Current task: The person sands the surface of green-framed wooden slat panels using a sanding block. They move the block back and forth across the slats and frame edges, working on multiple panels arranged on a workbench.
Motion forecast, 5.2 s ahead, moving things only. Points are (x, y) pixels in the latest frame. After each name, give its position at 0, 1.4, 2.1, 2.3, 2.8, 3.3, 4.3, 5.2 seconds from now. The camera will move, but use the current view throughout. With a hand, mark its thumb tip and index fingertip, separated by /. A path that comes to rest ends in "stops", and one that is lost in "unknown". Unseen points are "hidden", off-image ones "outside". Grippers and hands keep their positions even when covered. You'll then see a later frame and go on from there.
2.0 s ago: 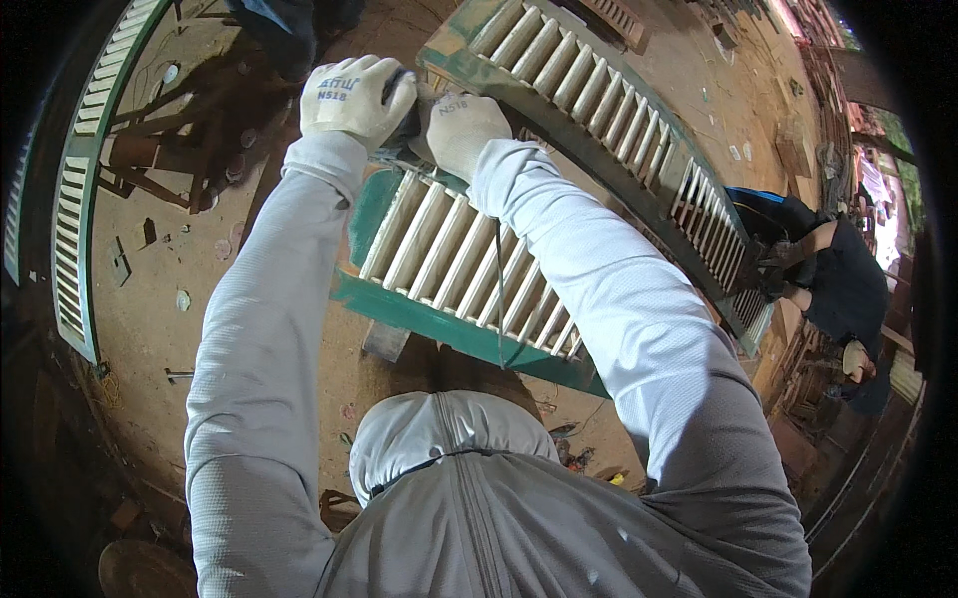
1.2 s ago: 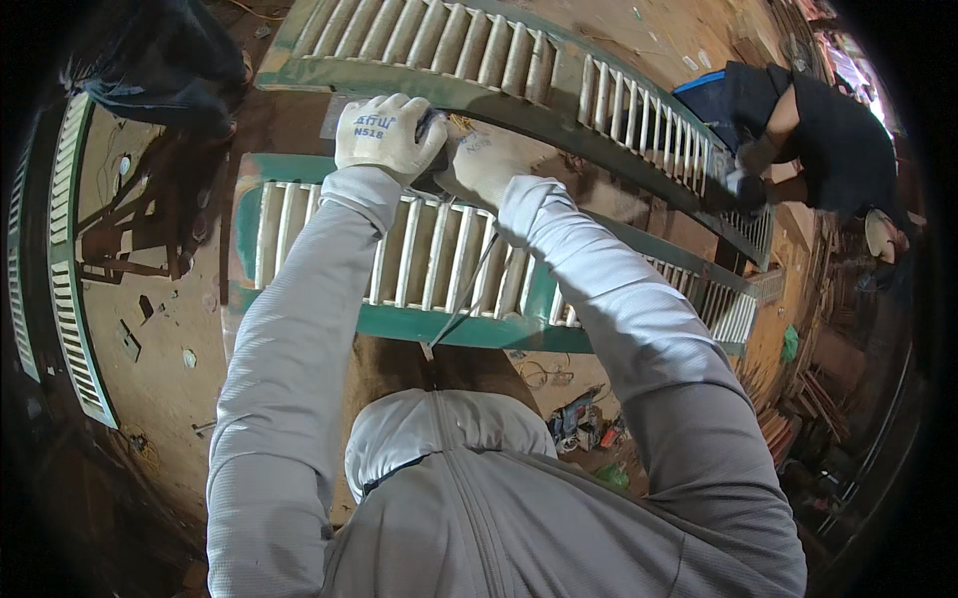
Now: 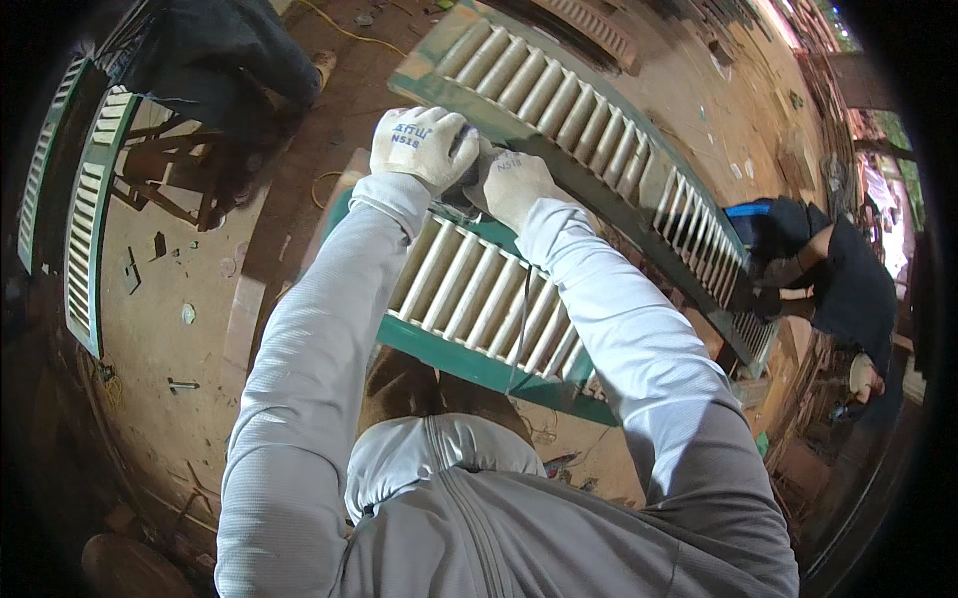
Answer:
blue corded electric sander: (465, 179) (645, 289) (535, 215) (460, 173) (334, 173) (288, 292) (297, 258) (356, 140)
left hand: (470, 137)/(455, 128) (675, 273)/(661, 252) (552, 183)/(535, 171) (468, 135)/(451, 125) (344, 188)/(306, 147) (301, 298)/(261, 274) (311, 264)/(269, 240) (373, 147)/(334, 126)
right hand: (489, 176)/(491, 180) (640, 295)/(652, 273) (546, 226)/(550, 216) (482, 175)/(486, 165) (348, 146)/(334, 140) (286, 264)/(283, 260) (303, 231)/(290, 225) (381, 127)/(360, 111)

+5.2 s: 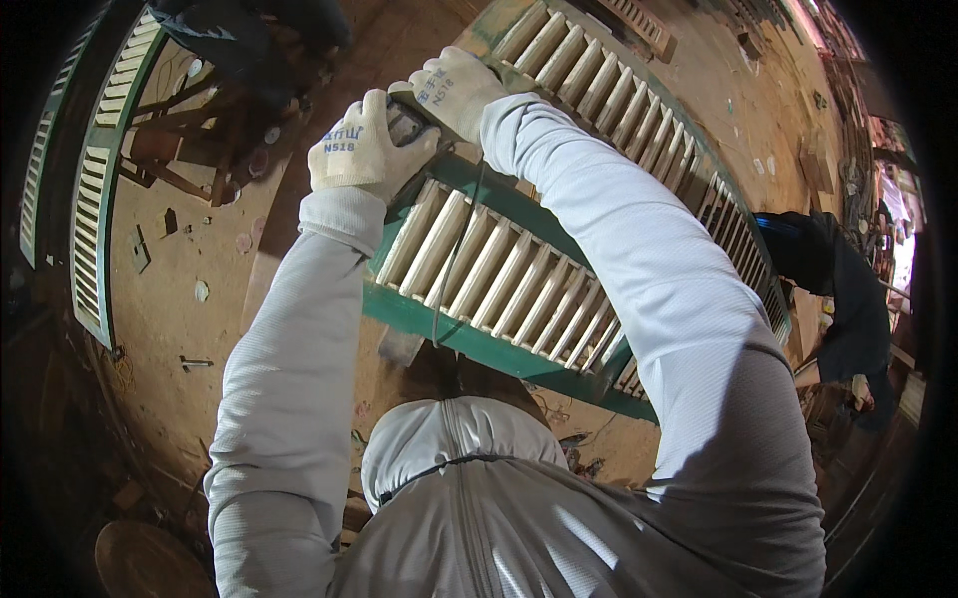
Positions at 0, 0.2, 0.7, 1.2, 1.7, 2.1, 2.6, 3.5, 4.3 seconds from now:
blue corded electric sander: (407, 124) (390, 156) (336, 268) (358, 195) (374, 142) (384, 141) (356, 203) (396, 135) (325, 302)
left hand: (431, 135)/(385, 108) (419, 166)/(371, 145) (358, 274)/(310, 255) (381, 206)/(339, 183) (392, 149)/(354, 113) (402, 148)/(359, 113) (377, 214)/(331, 190) (417, 144)/(366, 121) (343, 305)/(294, 285)
right hand: (432, 110)/(410, 92) (409, 131)/(382, 121) (338, 238)/(327, 231) (370, 167)/(358, 162) (398, 111)/(382, 105) (402, 105)/(398, 102) (365, 170)/(351, 165) (406, 106)/(385, 96) (325, 266)/(313, 264)

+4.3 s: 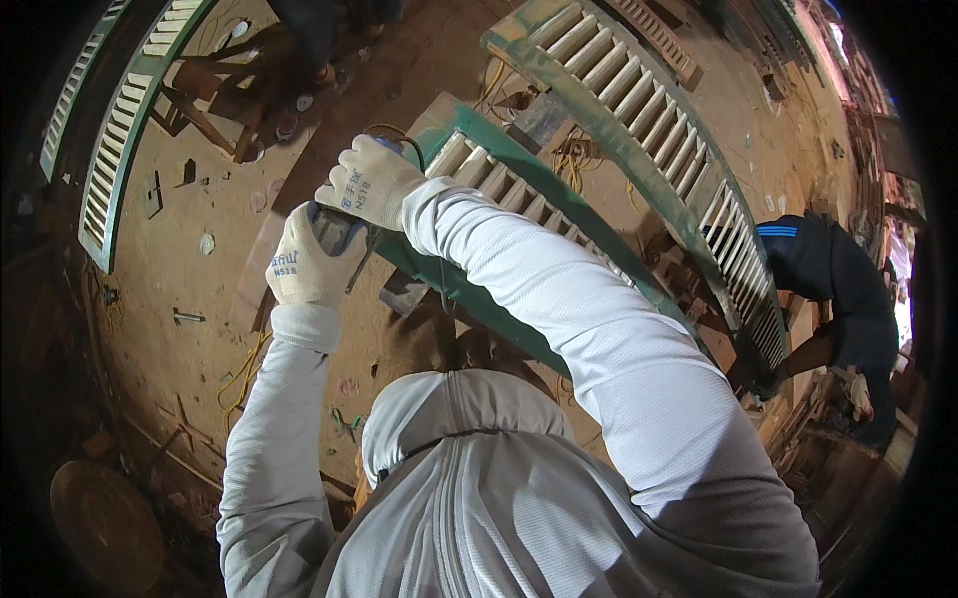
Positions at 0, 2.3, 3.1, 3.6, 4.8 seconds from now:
blue corded electric sander: (340, 230) (374, 149) (422, 96) (528, 131) (473, 103)
left hand: (357, 233)/(313, 206) (395, 157)/(360, 119) (432, 90)/(418, 59) (554, 86)/(550, 75) (481, 52)/(476, 42)
right hand: (346, 196)/(335, 195) (394, 120)/(382, 113) (453, 83)/(448, 79) (532, 147)/(544, 138) (486, 113)/(504, 108)

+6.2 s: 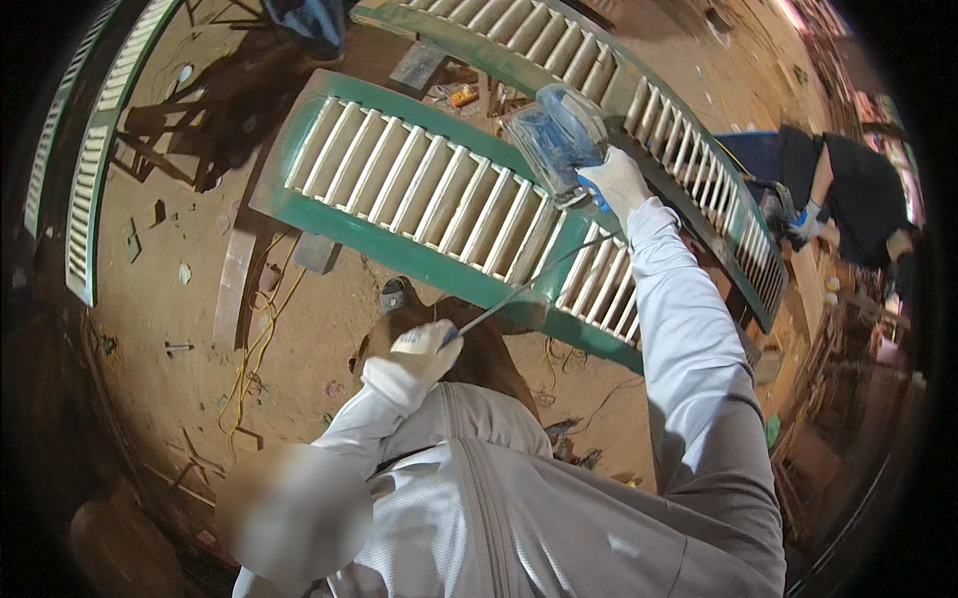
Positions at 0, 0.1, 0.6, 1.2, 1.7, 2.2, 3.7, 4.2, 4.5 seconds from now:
blue corded electric sander: (560, 142) (560, 157) (526, 310) (568, 239) (539, 314) (561, 216) (663, 390) (557, 347) (570, 352)
left hand: (461, 346)/(451, 335) (449, 380)/(442, 365) (546, 320)/(553, 270) (620, 207)/(615, 195) (577, 291)/(577, 271) (605, 198)/(602, 175) (676, 410)/(692, 386) (545, 372)/(578, 327) (560, 372)/(592, 338)
right hand: (576, 175)/(589, 167) (577, 195)/(587, 187) (486, 348)/(511, 325) (546, 234)/(549, 235) (504, 322)/(513, 312) (523, 233)/(529, 231) (676, 396)/(679, 388) (569, 347)/(565, 339) (581, 348)/(572, 344)

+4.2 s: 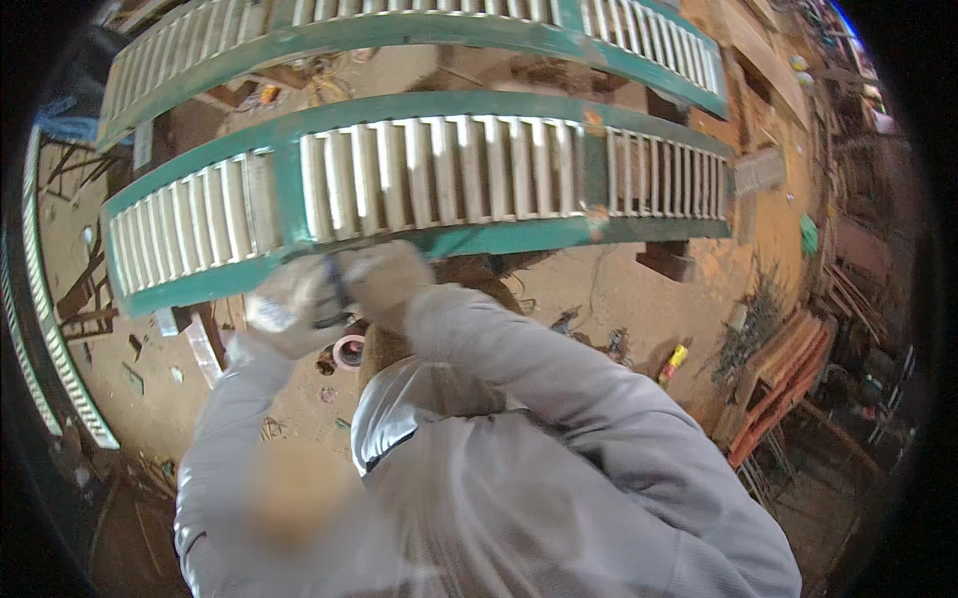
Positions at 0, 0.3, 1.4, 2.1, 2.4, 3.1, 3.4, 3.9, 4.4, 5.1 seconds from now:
blue corded electric sander: (335, 287) (354, 284) (586, 251) (562, 253) (650, 249) (666, 243) (624, 249) (677, 244) (682, 246) (638, 248)
left hand: (340, 320)/(332, 257) (360, 311)/(354, 259) (617, 280)/(615, 237) (569, 288)/(570, 238) (666, 275)/(668, 236) (692, 270)/(694, 236) (640, 276)/(641, 234) (704, 265)/(707, 237) (711, 272)/(712, 243) (643, 277)/(648, 234)
right hand: (357, 278)/(357, 270) (370, 272)/(372, 270) (612, 256)/(608, 245) (576, 258)/(571, 248) (657, 255)/(653, 244) (684, 249)/(681, 242) (631, 251)/(627, 245) (695, 253)/(693, 243) (700, 257)/(698, 248) (644, 250)/(639, 244)

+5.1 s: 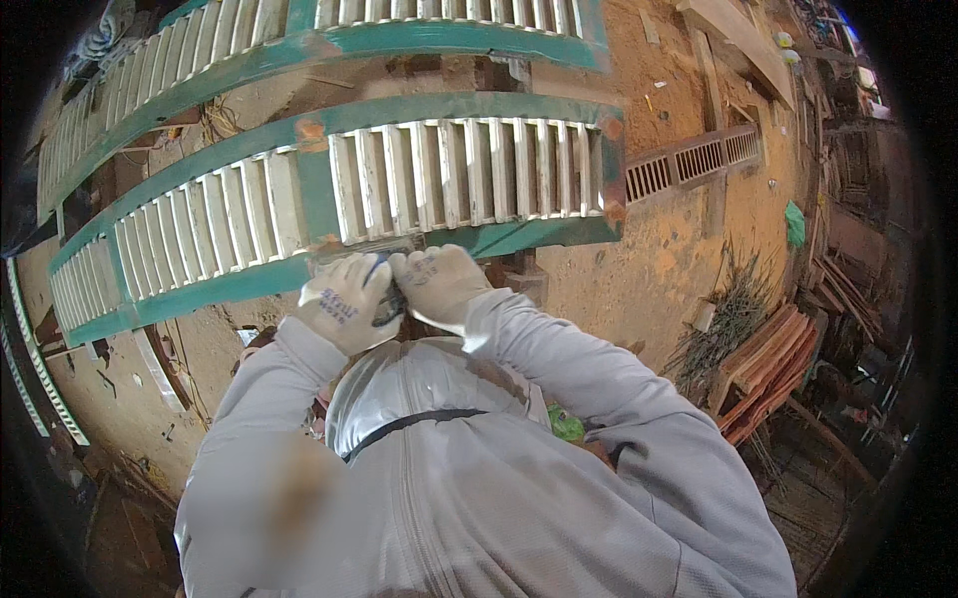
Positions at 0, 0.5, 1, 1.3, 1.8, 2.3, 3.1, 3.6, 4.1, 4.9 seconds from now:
blue corded electric sander: (386, 281) (540, 254) (478, 271) (385, 286) (347, 293) (350, 296) (340, 295) (322, 274) (324, 296) (328, 275)
left hand: (392, 318)/(382, 264) (579, 283)/(582, 247) (515, 307)/(512, 262) (417, 332)/(414, 293) (393, 313)/(380, 303) (391, 319)/(378, 309) (378, 317)/(369, 310) (368, 288)/(358, 282) stops
right hand: (407, 280)/(406, 271) (576, 264)/(579, 250) (515, 281)/(517, 263) (417, 326)/(423, 302) (388, 339)/(389, 319) (373, 341)/(379, 313) (378, 342)/(383, 317) (370, 327)/(368, 307) (368, 331)/(369, 316) (344, 314)/(351, 294)

